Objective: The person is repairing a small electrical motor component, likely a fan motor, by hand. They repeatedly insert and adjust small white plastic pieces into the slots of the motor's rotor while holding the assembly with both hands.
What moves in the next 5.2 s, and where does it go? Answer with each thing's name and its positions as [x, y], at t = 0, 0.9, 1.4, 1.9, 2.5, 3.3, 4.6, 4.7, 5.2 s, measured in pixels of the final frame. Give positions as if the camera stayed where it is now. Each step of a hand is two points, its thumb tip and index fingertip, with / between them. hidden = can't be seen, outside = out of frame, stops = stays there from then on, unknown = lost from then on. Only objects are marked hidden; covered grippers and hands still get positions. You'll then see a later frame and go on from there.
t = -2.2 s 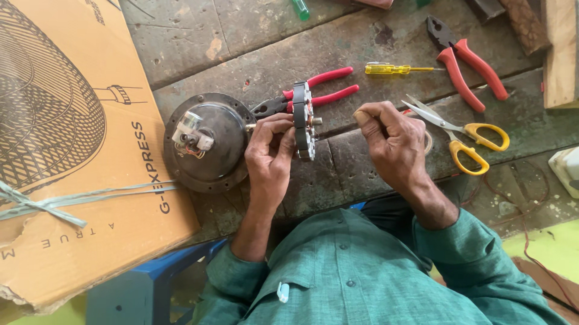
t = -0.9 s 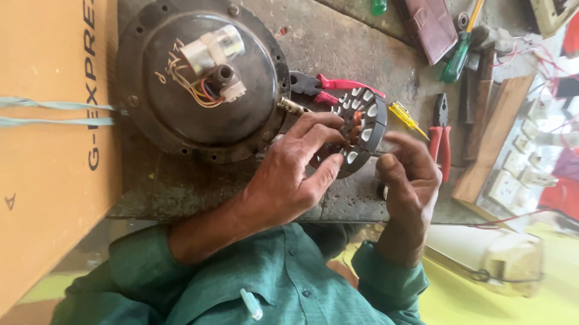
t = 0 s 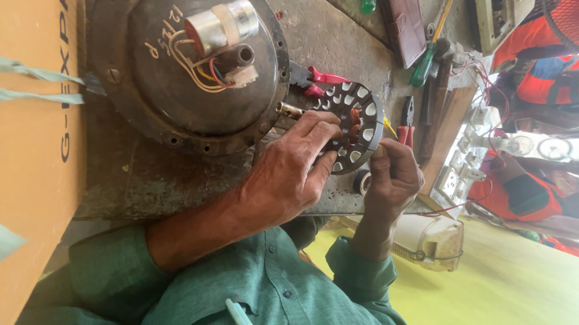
thin copper wire: hidden [371, 157] hidden hidden hidden hidden [356, 163] stops
left hand: [334, 157]/[340, 131] [336, 161]/[338, 140] [334, 153]/[339, 140] [331, 150]/[336, 142] [331, 145]/[329, 140] [331, 148]/[329, 147] [332, 143]/[328, 137] [331, 143]/[328, 138] [326, 142]/[327, 131]
right hand: [376, 145]/[376, 142] [379, 162]/[385, 159] [365, 157]/[358, 156] [357, 158]/[351, 152] [356, 156]/[349, 149] [362, 157]/[349, 148] [372, 156]/[361, 149] [374, 158]/[363, 153] [372, 164]/[364, 157]

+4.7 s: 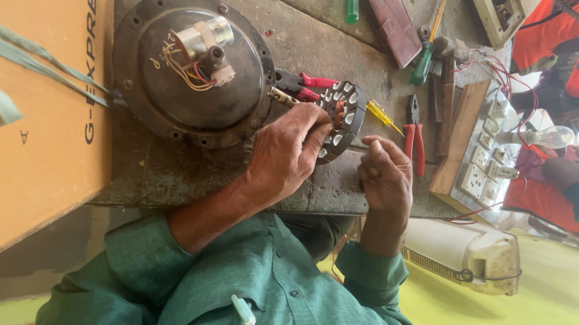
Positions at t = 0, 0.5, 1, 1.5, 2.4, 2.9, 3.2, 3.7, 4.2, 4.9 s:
black slotted motor stator with shaft: [338, 120] [338, 117] [336, 116] [329, 107] [342, 106] [328, 107] [331, 109] [338, 113] stops
thin copper wire: [357, 148] [355, 144] [362, 133] [379, 132] [378, 134] [378, 135] [377, 136] [378, 140] [381, 142] [370, 139]
left hand: [328, 127]/[325, 124] [324, 128]/[324, 117] [304, 127]/[327, 103] [305, 112]/[328, 97] [320, 157]/[329, 123] [317, 159]/[314, 126] [320, 158]/[319, 128] [329, 162]/[324, 128] [325, 164]/[324, 130] [327, 159]/[324, 135]
right hand: [377, 144]/[367, 141] [375, 150]/[368, 144] [375, 139]/[373, 135] [386, 137]/[391, 134] [384, 140]/[390, 138] [383, 140]/[388, 139] [382, 141]/[386, 140] [383, 144]/[387, 142] [384, 146]/[389, 144] [377, 144]/[381, 142]

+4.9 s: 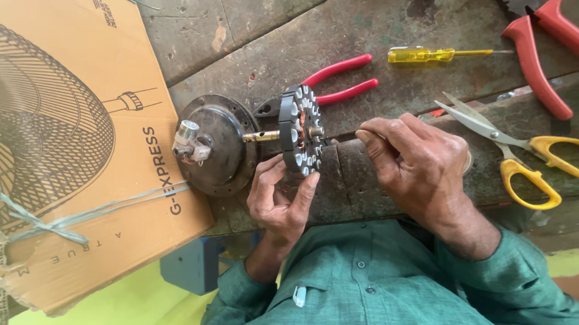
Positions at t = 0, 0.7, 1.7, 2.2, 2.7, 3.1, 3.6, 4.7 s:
left hand: [316, 174]/[292, 161] [291, 175]/[285, 154] [308, 192]/[290, 161] [307, 183]/[289, 161] [297, 181]/[288, 161] [291, 162]/[287, 149] [293, 158]/[289, 144] [288, 159]/[281, 142]
right hand: [362, 133]/[369, 127] [348, 149]/[347, 131] [321, 174]/[309, 162] [320, 172]/[311, 160] [320, 167]/[313, 155] [317, 158]/[310, 143] [317, 154]/[310, 141] [332, 151]/[323, 134]

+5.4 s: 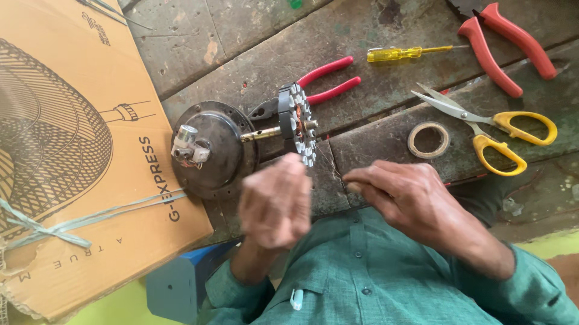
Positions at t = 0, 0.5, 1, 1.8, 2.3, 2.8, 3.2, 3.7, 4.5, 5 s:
black slotted motor stator with shaft: [296, 125] [296, 125] [292, 130] [294, 132] [294, 131] [294, 128] [296, 127] [296, 129] [284, 127] [284, 127]
thin copper wire: hidden [347, 171] [307, 159] [304, 142] [310, 137] [347, 124] [365, 119] [370, 126] [358, 165] [313, 166]
left hand: [307, 175]/[300, 166] [346, 188]/[346, 175] [291, 176]/[293, 170] [273, 151]/[276, 146] [280, 149]/[281, 145] [280, 143]/[281, 138] [282, 142]/[283, 132] [281, 148]/[282, 131] [319, 168]/[310, 161] [343, 191]/[337, 173]
right hand: [356, 192]/[349, 177] [360, 175]/[353, 166] [321, 153]/[317, 145] [311, 143]/[308, 138] [324, 138]/[317, 132] [376, 116]/[369, 117] [396, 113]/[392, 111] [399, 117]/[399, 116] [376, 170]/[372, 163] [332, 159]/[325, 158]

